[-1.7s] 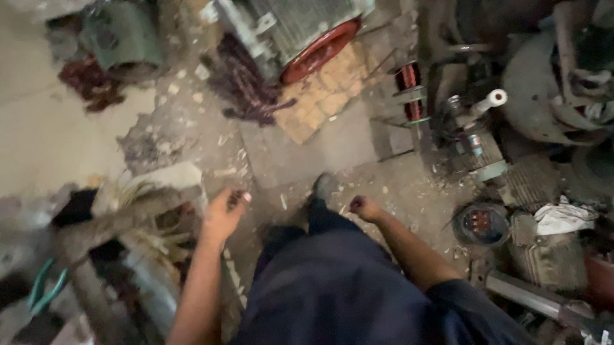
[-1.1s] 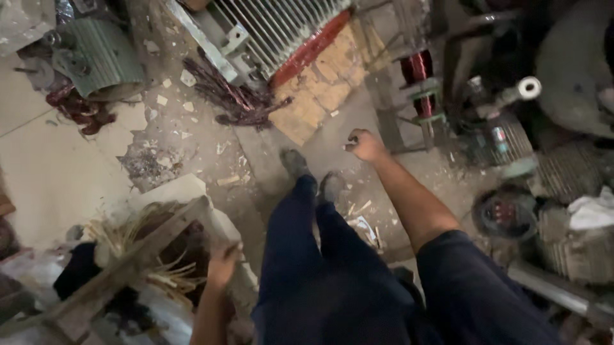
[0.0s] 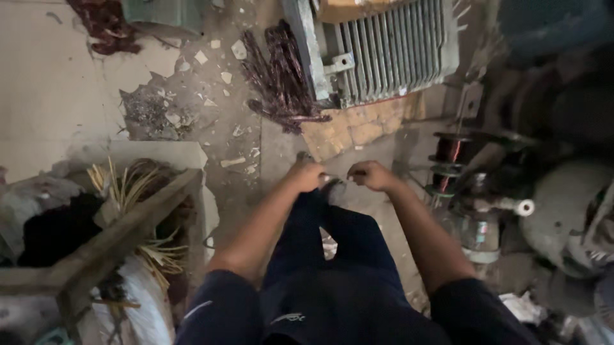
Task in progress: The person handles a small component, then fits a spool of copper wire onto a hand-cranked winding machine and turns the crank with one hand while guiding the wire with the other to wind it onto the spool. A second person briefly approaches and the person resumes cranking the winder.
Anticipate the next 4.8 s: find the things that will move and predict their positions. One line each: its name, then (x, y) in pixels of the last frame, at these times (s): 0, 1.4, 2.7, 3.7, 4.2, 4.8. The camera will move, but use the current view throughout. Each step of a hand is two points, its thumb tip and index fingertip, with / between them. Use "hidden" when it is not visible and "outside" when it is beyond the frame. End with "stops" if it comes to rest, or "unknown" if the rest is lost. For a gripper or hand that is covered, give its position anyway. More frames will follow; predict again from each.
thin copper wire strand: (337, 177) (211, 179) (170, 140) (128, 161) (105, 140) (52, 169)
left hand: (331, 177)/(325, 175) (182, 185)/(189, 176) (119, 166)/(121, 159) outside/(11, 186) (59, 158)/(77, 144) (7, 191)/(11, 172)
right hand: (349, 179)/(345, 178) (234, 183)/(230, 179) (212, 122)/(207, 121) (169, 121)/(166, 119) (126, 127)/(119, 125) (90, 159)/(78, 158)

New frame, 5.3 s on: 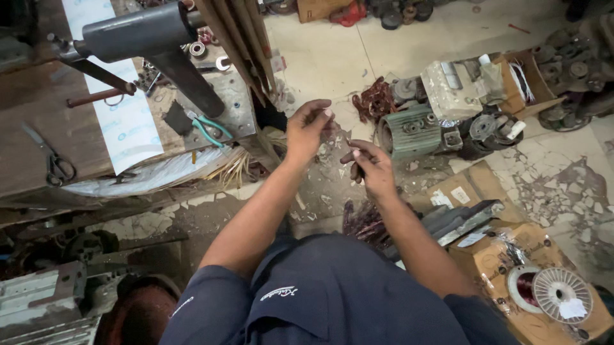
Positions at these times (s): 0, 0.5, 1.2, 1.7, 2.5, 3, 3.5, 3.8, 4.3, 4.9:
thin copper wire strand: (342, 132) (333, 135) (331, 137) (330, 135) (342, 163) (332, 156) (351, 174) (349, 179) (352, 173) (362, 179)
left hand: (327, 113)/(328, 104) (318, 115)/(312, 98) (315, 113)/(315, 101) (312, 110)/(313, 105) (330, 161)/(327, 161) (292, 138)/(298, 133) (339, 168)/(345, 162) (341, 179)/(340, 182) (343, 165)/(344, 172) (343, 155)/(348, 161)
right hand: (355, 154)/(350, 144) (349, 155)/(346, 149) (344, 156)/(343, 151) (344, 155)/(338, 151) (342, 171)/(340, 171) (354, 173)/(352, 173) (358, 182)/(356, 180) (354, 182)/(354, 179) (360, 174)/(364, 171) (370, 178)/(368, 176)

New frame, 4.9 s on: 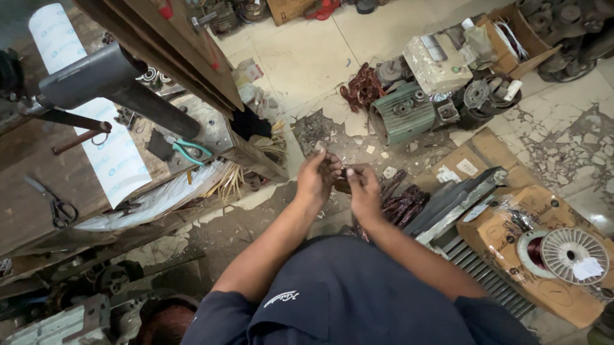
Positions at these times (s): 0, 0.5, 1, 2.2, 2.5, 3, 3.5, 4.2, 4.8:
thin copper wire strand: (343, 172) (339, 167) (332, 173) (296, 174) (284, 172) (274, 170) (269, 175) (265, 179) (269, 187)
left hand: (321, 151)/(327, 156) (323, 164)/(329, 166) (319, 174)/(325, 167) (279, 161)/(288, 167) (273, 158)/(279, 164) (264, 160)/(272, 164) (259, 164)/(270, 169) (248, 179)/(254, 165) (243, 198)/(250, 184)
right hand: (350, 170)/(348, 168) (351, 165)/(347, 169) (344, 170)/(343, 169) (307, 179)/(307, 177) (292, 177)/(294, 173) (283, 174)/(283, 170) (277, 177)/(278, 174) (282, 183)/(282, 179) (284, 187)/(285, 189)

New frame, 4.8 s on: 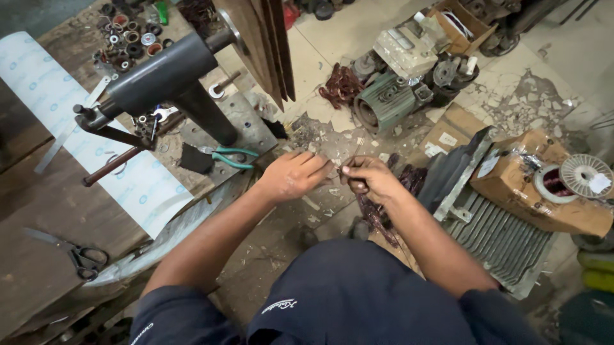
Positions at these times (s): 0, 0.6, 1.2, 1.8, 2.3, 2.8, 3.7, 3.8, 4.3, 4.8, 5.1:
thin copper wire strand: (339, 170) (341, 164) (344, 156) (343, 153) (345, 141) (345, 135) (283, 21) (281, 32) (293, 23) outside outside
wooden coil former of the hand-cranked winder: (259, 46) (259, 46) (259, 46) (259, 46) (259, 46) (259, 46) (220, 33) (217, 23) outside outside (229, 6)
left hand: (322, 182)/(329, 166) (335, 174)/(332, 156) (336, 165)/(340, 146) (331, 147)/(336, 153) (330, 137)/(337, 139) (321, 146)/(316, 141) outside outside outside/(270, 4) outside/(255, 9) outside/(266, 9)
right hand: (346, 169)/(346, 171) (350, 159)/(350, 162) (350, 156)/(348, 157) (354, 150)/(352, 152) (354, 140)/(351, 139) (357, 134)/(355, 132) (299, 32)/(296, 31) (292, 38)/(290, 40) (277, 34)/(275, 31) (279, 17)/outside (283, 41)/outside

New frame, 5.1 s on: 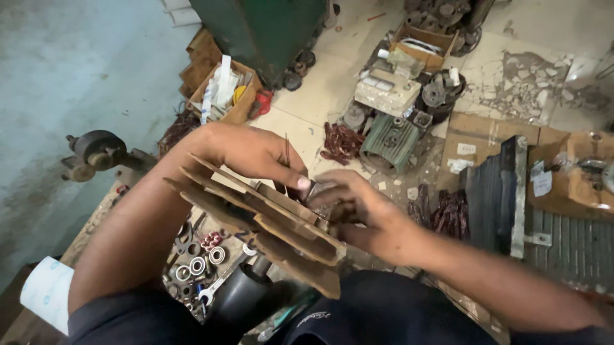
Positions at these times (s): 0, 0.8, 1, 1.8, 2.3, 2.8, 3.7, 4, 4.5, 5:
thin copper wire strand: (288, 163) (298, 171) (287, 179) (368, 220) hidden hidden (354, 256) (352, 255) (350, 246) (345, 258)
wooden coil former of the hand-cranked winder: (264, 220) (311, 191) (318, 189) (321, 191) (295, 223) (285, 205) (260, 214) (252, 205) (255, 208) (286, 227)
left hand: (303, 188)/(296, 198) (273, 169)/(293, 158) (277, 165)/(298, 151) (284, 162)/(305, 154) (266, 182)/(288, 176) (261, 162)/(278, 172) (327, 250)/(320, 238) (325, 238)/(317, 233) (330, 244)/(324, 238) (344, 256)/(343, 251)
right hand: (335, 235)/(316, 181) (303, 163)/(311, 161) (283, 161)/(275, 136) (407, 240)/(400, 228) (307, 277)/(285, 237) (356, 254)/(352, 229) (369, 267)/(367, 252) (377, 269)/(373, 258) (369, 254)/(360, 241) (341, 250)/(331, 247)

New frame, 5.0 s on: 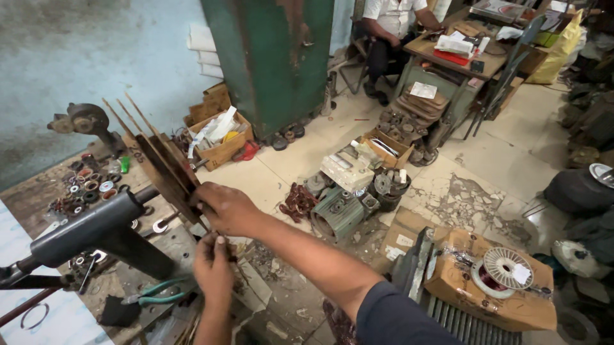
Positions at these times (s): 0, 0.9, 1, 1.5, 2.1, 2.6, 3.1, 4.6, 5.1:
thin copper wire strand: (213, 230) (254, 247) (254, 249) (259, 242) (247, 255) (248, 252) (247, 254) (242, 235) (260, 256)
wooden coil former of the hand-cranked winder: (165, 168) (188, 176) (185, 175) (183, 185) stops
small black cloth pad: (119, 311) (119, 311) (119, 311) (111, 314) (187, 286) (271, 303) (296, 327) (258, 284) (209, 219)
left hand: (220, 240)/(222, 238) (263, 266)/(262, 262) (264, 268)/(262, 264) (265, 270)/(265, 262) (258, 275)/(257, 264) (264, 279)/(262, 274) (264, 281)/(262, 278) (275, 290)/(273, 278) (284, 286)/(284, 284)
right hand: (203, 208)/(195, 201) (212, 222)/(207, 199) (212, 224)/(212, 204) (126, 321)/(117, 317) (192, 270)/(188, 263) (273, 301)/(263, 293) (295, 328)/(280, 319) (267, 279)/(269, 269) (214, 203)/(211, 203)

